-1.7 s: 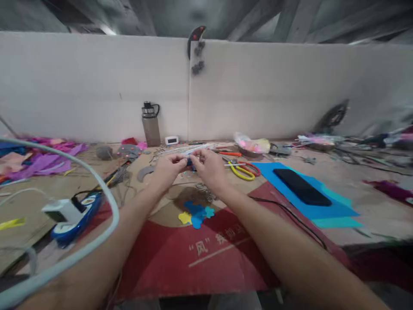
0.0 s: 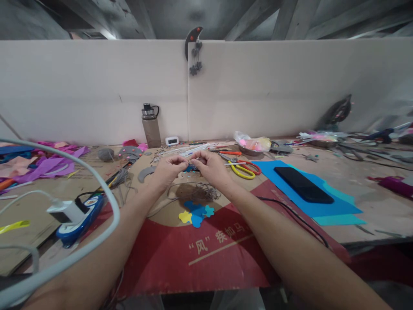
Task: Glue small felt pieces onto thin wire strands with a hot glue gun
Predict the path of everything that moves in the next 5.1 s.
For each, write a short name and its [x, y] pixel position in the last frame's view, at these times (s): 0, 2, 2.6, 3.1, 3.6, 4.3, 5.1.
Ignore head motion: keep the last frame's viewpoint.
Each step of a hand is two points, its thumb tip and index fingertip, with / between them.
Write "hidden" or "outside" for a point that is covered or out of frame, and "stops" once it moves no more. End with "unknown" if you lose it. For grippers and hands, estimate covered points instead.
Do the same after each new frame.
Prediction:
blue hot glue gun: [193, 170] [201, 168] [203, 168] [203, 168] [204, 162] [195, 145] [193, 150]
small teal felt piece: [190, 164] [164, 146] [172, 150] [170, 148] [168, 148] [168, 151] [170, 152]
thin gray-brown wire strand: [203, 191] [185, 191] [178, 190] [188, 190] stops
left hand: [189, 164]/[189, 165] [160, 143]/[159, 143] [170, 147]/[169, 148] [167, 145]/[166, 146] [166, 145]/[167, 147] [166, 147]/[167, 151] [168, 148]/[169, 151]
right hand: [192, 161]/[191, 162] [204, 169]/[207, 168] [177, 171]/[175, 169] [201, 161]/[204, 166] [211, 165]/[212, 163] [198, 161]/[197, 151] [196, 164]/[193, 159]

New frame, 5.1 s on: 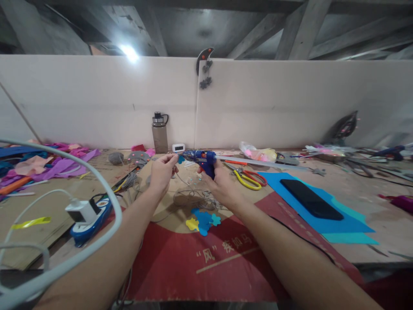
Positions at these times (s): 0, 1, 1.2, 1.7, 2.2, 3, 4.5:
blue hot glue gun: [206, 159] [218, 167] [228, 174] stops
small teal felt piece: [181, 158] [187, 160] [188, 159] [194, 163] [197, 168] stops
thin gray-brown wire strand: [197, 198] [197, 199] [198, 198] [205, 198] stops
left hand: [179, 155]/[179, 157] [185, 157]/[186, 158] [185, 158]/[186, 158] [193, 162]/[194, 162] [196, 167]/[199, 165] [195, 164]/[191, 166] [198, 165]/[196, 165]
right hand: [205, 172]/[202, 167] [219, 174]/[221, 174] [211, 164]/[212, 165] [201, 163]/[199, 163] [200, 161]/[199, 161] [199, 167]/[199, 170] [201, 167]/[204, 172]

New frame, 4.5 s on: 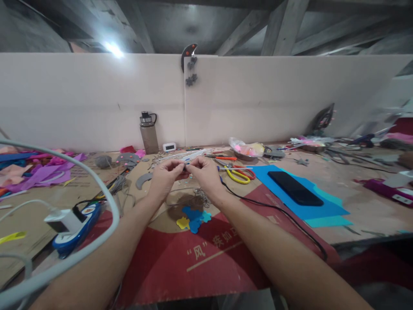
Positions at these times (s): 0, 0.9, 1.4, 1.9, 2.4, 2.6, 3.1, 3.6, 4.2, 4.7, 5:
small teal felt piece: [185, 168] [183, 166] [185, 165] [186, 164] [188, 166] [187, 169] [190, 167] [172, 163] [129, 151] [128, 153] [162, 154]
thin gray-brown wire strand: [194, 199] [194, 199] [195, 199] [196, 197] [196, 196] [194, 196] [192, 196] [189, 194] [188, 191] stops
left hand: [185, 164]/[184, 165] [183, 163]/[182, 164] [184, 163]/[184, 165] [185, 163]/[185, 165] [186, 164]/[188, 164] [186, 166]/[187, 166] [188, 166]/[189, 168] [172, 158]/[170, 162] [128, 149]/[127, 151] [125, 152]/[126, 154] [160, 152]/[161, 152]
right hand: [188, 166]/[192, 171] [186, 166]/[189, 171] [187, 165]/[190, 170] [188, 163]/[188, 163] [191, 166]/[192, 166] [189, 166]/[190, 167] [189, 168]/[190, 169] [187, 169]/[187, 167] [208, 153]/[205, 159] [207, 152]/[202, 159] [184, 173]/[183, 159]

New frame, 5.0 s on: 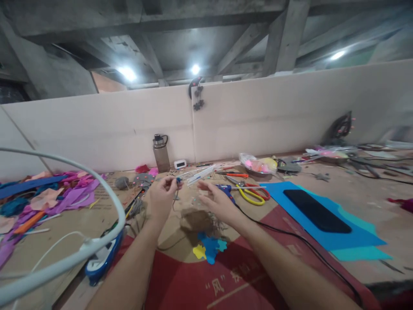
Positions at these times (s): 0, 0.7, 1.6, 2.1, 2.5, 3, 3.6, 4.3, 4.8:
blue hot glue gun: [225, 190] [225, 190] [223, 185] [211, 177] [205, 182] [200, 186] stops
small teal felt piece: [178, 181] [169, 180] [177, 182] [176, 182] [178, 183] stops
thin gray-brown wire strand: [203, 220] [189, 220] [202, 222] stops
left hand: [176, 180]/[177, 179] [168, 178]/[168, 180] [174, 179]/[172, 180] [172, 179]/[173, 181] [175, 180]/[176, 182] stops
right hand: [200, 199]/[197, 184] [191, 224]/[189, 231] [223, 192]/[225, 194] [210, 189]/[210, 183] [205, 197]/[203, 189] stops

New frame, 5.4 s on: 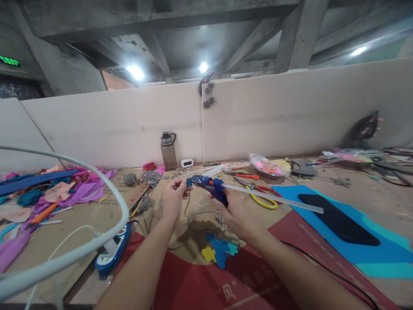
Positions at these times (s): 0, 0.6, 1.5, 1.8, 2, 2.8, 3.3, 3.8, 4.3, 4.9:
blue hot glue gun: [214, 185] [220, 179] [232, 194] stops
small teal felt piece: [189, 183] [190, 183] [192, 184] [195, 185] [196, 186] [201, 190] stops
left hand: [187, 179]/[187, 181] [187, 179]/[187, 181] [191, 181]/[190, 181] [194, 181]/[193, 183] [195, 182]/[194, 184] [201, 186]/[199, 187] [202, 190]/[201, 191] [202, 193]/[203, 194] [203, 194]/[203, 194] [199, 193]/[201, 194]
right hand: [216, 198]/[213, 189] [219, 191]/[218, 188] [197, 189]/[198, 185] [200, 187]/[196, 184] [202, 187]/[195, 187] [205, 184]/[203, 185] [204, 186]/[203, 187] [203, 189]/[203, 192] [204, 190]/[203, 192] [203, 191]/[202, 189]

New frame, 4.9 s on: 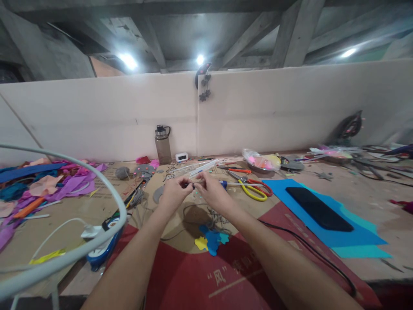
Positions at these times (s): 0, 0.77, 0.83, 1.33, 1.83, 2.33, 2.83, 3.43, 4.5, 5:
blue hot glue gun: [224, 184] [224, 184] [224, 184] [224, 184] [220, 179] [213, 169] [209, 173] [207, 174] [206, 175] [212, 171]
small teal felt piece: [193, 185] [154, 173] [154, 174] [165, 170] [178, 172] [181, 173] stops
left hand: [193, 186]/[194, 187] [155, 171]/[152, 174] [154, 171]/[151, 174] [163, 166]/[162, 168] [176, 169]/[175, 169] stops
right hand: [196, 184]/[195, 182] [214, 140]/[209, 148] [215, 143]/[208, 150] [217, 180]/[220, 184] unknown

